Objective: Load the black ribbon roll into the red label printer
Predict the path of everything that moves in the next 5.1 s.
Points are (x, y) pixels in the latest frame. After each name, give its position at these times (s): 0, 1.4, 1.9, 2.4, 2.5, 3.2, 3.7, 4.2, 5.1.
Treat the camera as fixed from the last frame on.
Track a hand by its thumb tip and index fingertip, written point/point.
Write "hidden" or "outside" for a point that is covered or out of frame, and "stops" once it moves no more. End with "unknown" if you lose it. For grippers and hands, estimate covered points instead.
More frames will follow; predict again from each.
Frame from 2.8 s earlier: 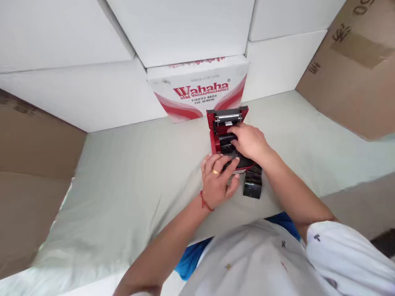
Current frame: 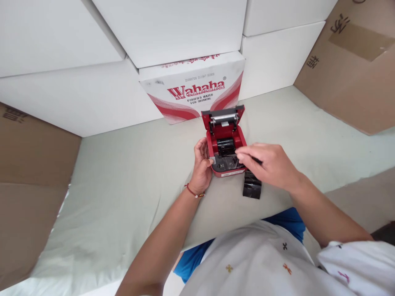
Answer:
black ribbon roll, crinkled tail: (226, 148) (277, 161) (276, 165) (274, 172) stops
black ribbon roll, smooth tail: (252, 184) (252, 184) (271, 159) (269, 156) (262, 163) (225, 147) (224, 148) (226, 148) (230, 161)
left hand: (215, 160)/(206, 139) (213, 159)/(208, 142) (213, 159)/(208, 143) (213, 158)/(208, 143) (213, 158)/(208, 143) (213, 158)/(207, 143) (229, 176)/(232, 165) (228, 175)/(229, 172) (227, 175)/(234, 172)
right hand: (238, 155)/(232, 156) (271, 151)/(265, 148) (273, 153)/(264, 148) (273, 147)/(263, 145) (271, 152)/(261, 151) (232, 142)/(225, 139) (225, 142)/(221, 142) (232, 113)/(226, 106) (246, 152)/(240, 159)

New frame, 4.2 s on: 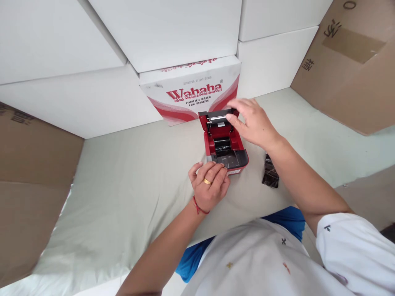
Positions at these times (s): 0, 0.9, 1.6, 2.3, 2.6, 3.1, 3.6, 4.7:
black ribbon roll, smooth tail: (223, 148) (226, 161) (224, 154) (222, 147) (223, 150) (222, 148) (267, 164) hidden
left hand: (225, 175)/(226, 171) (224, 174)/(230, 171) (206, 159)/(200, 150) (211, 160)/(203, 145) (210, 159)/(204, 146) (210, 160)/(205, 146) (209, 159)/(205, 147) (205, 159)/(205, 158)
right hand: (227, 114)/(222, 107) (242, 152)/(237, 159) (233, 175)/(217, 170) (229, 172)/(216, 171) (229, 143)/(221, 146) (227, 145)/(223, 141) (265, 151)/(265, 150) (275, 147)/(270, 134)

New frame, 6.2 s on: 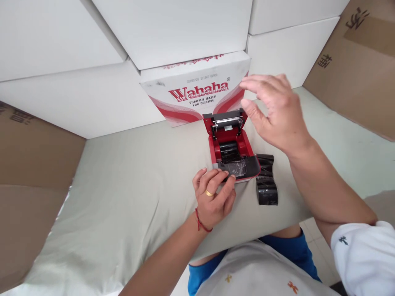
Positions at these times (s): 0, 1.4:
left hand: (228, 184)/(238, 177) (209, 169)/(203, 157)
right hand: (240, 105)/(232, 100) (243, 186)/(233, 176)

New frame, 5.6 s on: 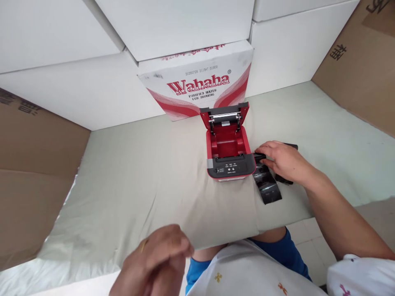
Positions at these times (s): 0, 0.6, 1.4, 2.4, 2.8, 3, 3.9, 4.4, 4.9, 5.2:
black ribbon roll, smooth tail: (264, 171) (239, 159) (225, 147) (225, 168) (225, 168) (226, 169) (225, 155) (225, 148) (226, 152) (226, 149)
left hand: (181, 244)/(185, 235) (203, 178)/(209, 171) (230, 191)/(237, 188) (225, 192)/(234, 186) (225, 189)/(235, 186) (224, 192)/(233, 189) (210, 161)/(199, 129) (213, 164)/(201, 132) (213, 165)/(205, 134) (212, 164)/(205, 134)
right hand: (261, 158)/(252, 155) (243, 148)/(232, 142) (231, 139)/(224, 136) (233, 161)/(227, 150) (233, 160)/(228, 150) (236, 160)/(226, 150) (227, 184)/(216, 181) (225, 182)/(220, 179) (233, 142)/(231, 147) (232, 144)/(230, 143)

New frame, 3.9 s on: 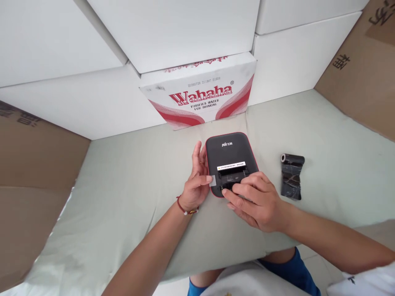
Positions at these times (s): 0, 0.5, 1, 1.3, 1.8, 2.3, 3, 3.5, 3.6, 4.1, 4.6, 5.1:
black ribbon roll, crinkled tail: (291, 171) (291, 171) (291, 171) (291, 171) (291, 171) (291, 171) (294, 169) (282, 187) (245, 171) (233, 161) (232, 164) (235, 180)
black ribbon roll, smooth tail: (230, 168) (229, 160) (230, 163) (230, 160) (234, 161) (282, 159) (268, 208) stops
left hand: (214, 175)/(202, 140) (217, 178)/(205, 143) (217, 179)/(209, 145) (216, 178)/(208, 145) (218, 178)/(212, 147) (216, 177)/(214, 148) (216, 177)/(214, 148) (209, 179)/(204, 159) (215, 193)/(210, 169) (236, 202)/(249, 192) (236, 198)/(252, 189) (236, 198)/(247, 192)
right hand: (232, 201)/(221, 198) (230, 201)/(225, 197) (237, 153)/(235, 158) (237, 155)/(234, 153) (240, 154)/(236, 149) (280, 152)/(274, 146) (292, 161)/(287, 156) (274, 177)/(269, 161) (252, 168)/(249, 153) (236, 155)/(229, 149) (245, 124)/(235, 115) (256, 170)/(237, 160)

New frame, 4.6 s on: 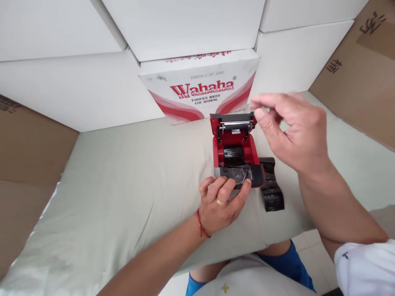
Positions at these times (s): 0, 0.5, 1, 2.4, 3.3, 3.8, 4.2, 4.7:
black ribbon roll, crinkled tail: (233, 158) (237, 173) (236, 173) (230, 159) (298, 175) (306, 193) stops
black ribbon roll, smooth tail: (270, 180) (270, 180) (270, 180) (270, 180) (270, 180) (269, 177) (292, 177) (232, 160)
left hand: (237, 192)/(253, 182) (237, 191)/(248, 185) (237, 190)/(248, 186) (219, 172)/(213, 143) (218, 171)/(215, 144) stops
right hand: (250, 116)/(239, 109) (258, 163)/(239, 154) (256, 167)/(243, 161) (238, 151)/(235, 153) (293, 162)/(290, 158) (264, 162)/(258, 158) (276, 171)/(269, 159) (238, 151)/(235, 149)

